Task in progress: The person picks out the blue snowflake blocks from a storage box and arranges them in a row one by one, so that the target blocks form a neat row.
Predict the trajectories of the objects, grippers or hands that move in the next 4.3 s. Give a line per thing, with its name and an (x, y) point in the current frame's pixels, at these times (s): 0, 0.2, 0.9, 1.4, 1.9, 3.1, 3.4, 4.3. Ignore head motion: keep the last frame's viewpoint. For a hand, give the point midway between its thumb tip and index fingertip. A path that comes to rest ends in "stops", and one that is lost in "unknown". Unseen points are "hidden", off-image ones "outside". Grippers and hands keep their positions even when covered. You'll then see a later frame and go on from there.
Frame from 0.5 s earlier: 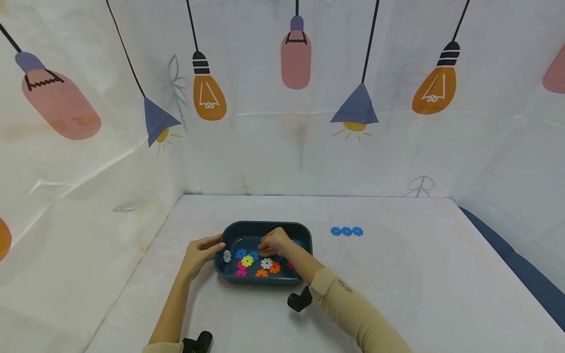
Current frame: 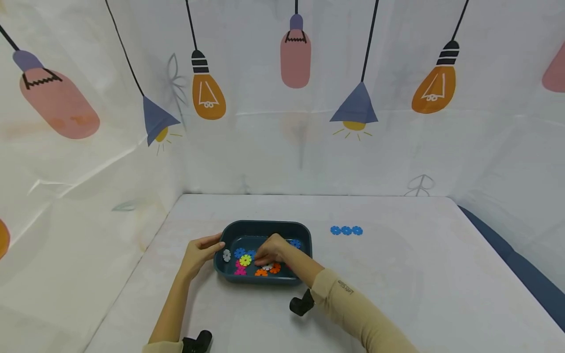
blue snowflake block: (252, 255) (247, 251) (237, 240) (232, 239) (227, 240) (326, 215) (356, 218) (369, 232)
right hand: (254, 259) (249, 256) (242, 242) (231, 241) (225, 239) (333, 216) (365, 219) (377, 231)

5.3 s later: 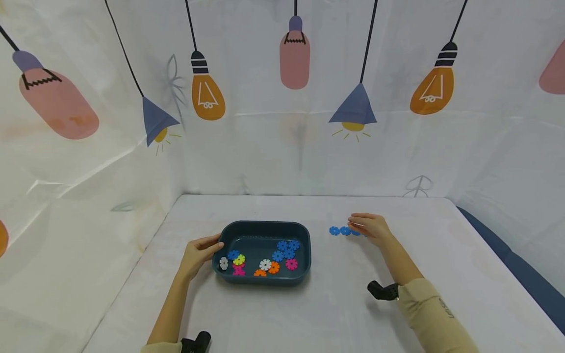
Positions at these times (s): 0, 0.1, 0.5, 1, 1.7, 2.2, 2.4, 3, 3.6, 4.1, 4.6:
blue snowflake block: (233, 255) (233, 255) (233, 255) (233, 255) (233, 255) (229, 261) (229, 262) (231, 261) (229, 272) stops
right hand: (356, 219) (346, 217) (306, 215) (260, 228) (232, 244) (223, 251) (224, 249) (238, 252) (222, 260) (238, 254) (233, 266)

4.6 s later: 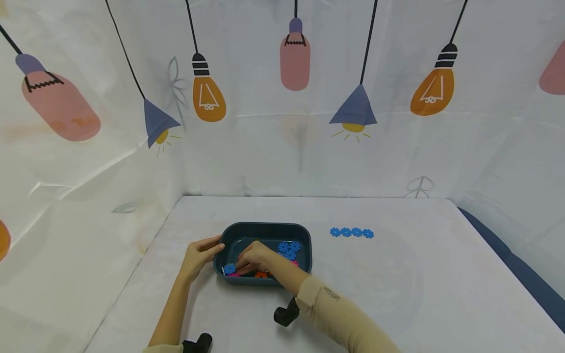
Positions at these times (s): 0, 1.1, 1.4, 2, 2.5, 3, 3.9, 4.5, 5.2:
blue snowflake block: (230, 269) (234, 246) (235, 246) (238, 254) (241, 246) (242, 246) (242, 246) (233, 245) (250, 237)
yellow-green snowflake block: hidden (228, 249) (229, 247) (229, 252) (235, 258) stops
right hand: (234, 268) (229, 249) (231, 247) (229, 251) (241, 242) (234, 255) (251, 245) (236, 243) (228, 245)

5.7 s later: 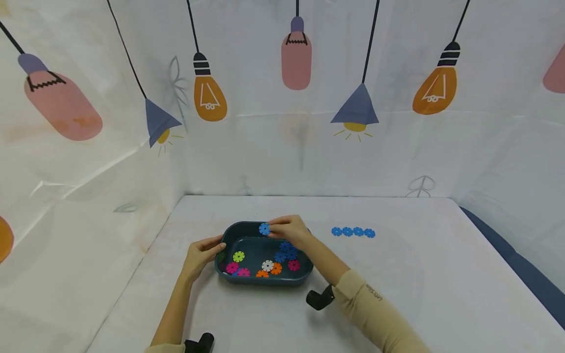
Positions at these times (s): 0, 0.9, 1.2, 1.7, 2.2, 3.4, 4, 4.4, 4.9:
blue snowflake block: (265, 229) (382, 229) (383, 234) stops
blue snowflake block: (285, 246) (285, 246) (285, 246) (285, 246) (285, 246) (285, 246) (285, 246) (267, 246) (261, 245)
blue snowflake block: (297, 246) (297, 246) (297, 246) (297, 246) (297, 246) (297, 246) (292, 248) (276, 248) (271, 248)
right hand: (269, 228) (391, 228) (392, 233) (392, 232) (394, 230) (292, 225) (284, 238) (272, 238) (276, 239)

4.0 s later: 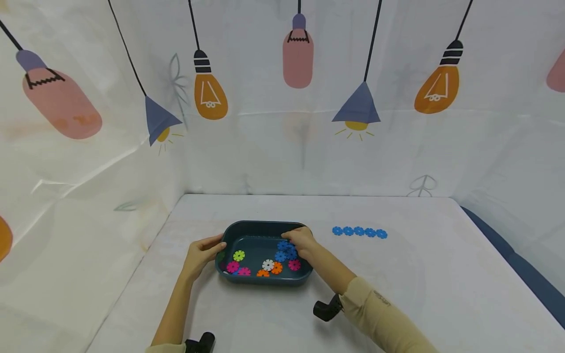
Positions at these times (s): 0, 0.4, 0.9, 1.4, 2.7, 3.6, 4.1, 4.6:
blue snowflake block: (282, 246) (267, 245) (261, 244) (257, 243) hidden (247, 227) (292, 221) (367, 220)
blue snowflake block: (292, 247) (277, 247) (271, 248) (257, 253) hidden (253, 256) stops
right hand: (285, 237) (273, 237) (277, 238) (264, 244) (229, 240) (250, 227) (297, 219) (377, 220)

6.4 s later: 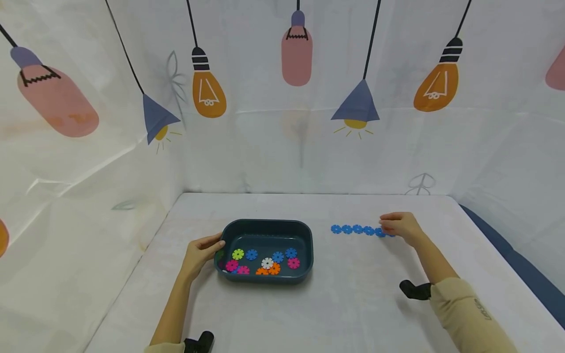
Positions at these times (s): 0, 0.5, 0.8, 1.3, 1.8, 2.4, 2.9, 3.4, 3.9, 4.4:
blue snowflake block: (252, 254) (252, 254) (252, 254) (252, 254) (252, 254) (250, 255) (245, 256) (237, 250) (230, 241) (226, 239)
yellow-green snowflake block: (237, 254) (237, 254) (237, 254) (237, 254) (237, 254) (237, 254) (237, 254) (228, 247) (229, 258) (229, 258)
right hand: (385, 222) (326, 220) (301, 224) (279, 232) (273, 238) (256, 246) (253, 252) (245, 249) (232, 243) (225, 244)

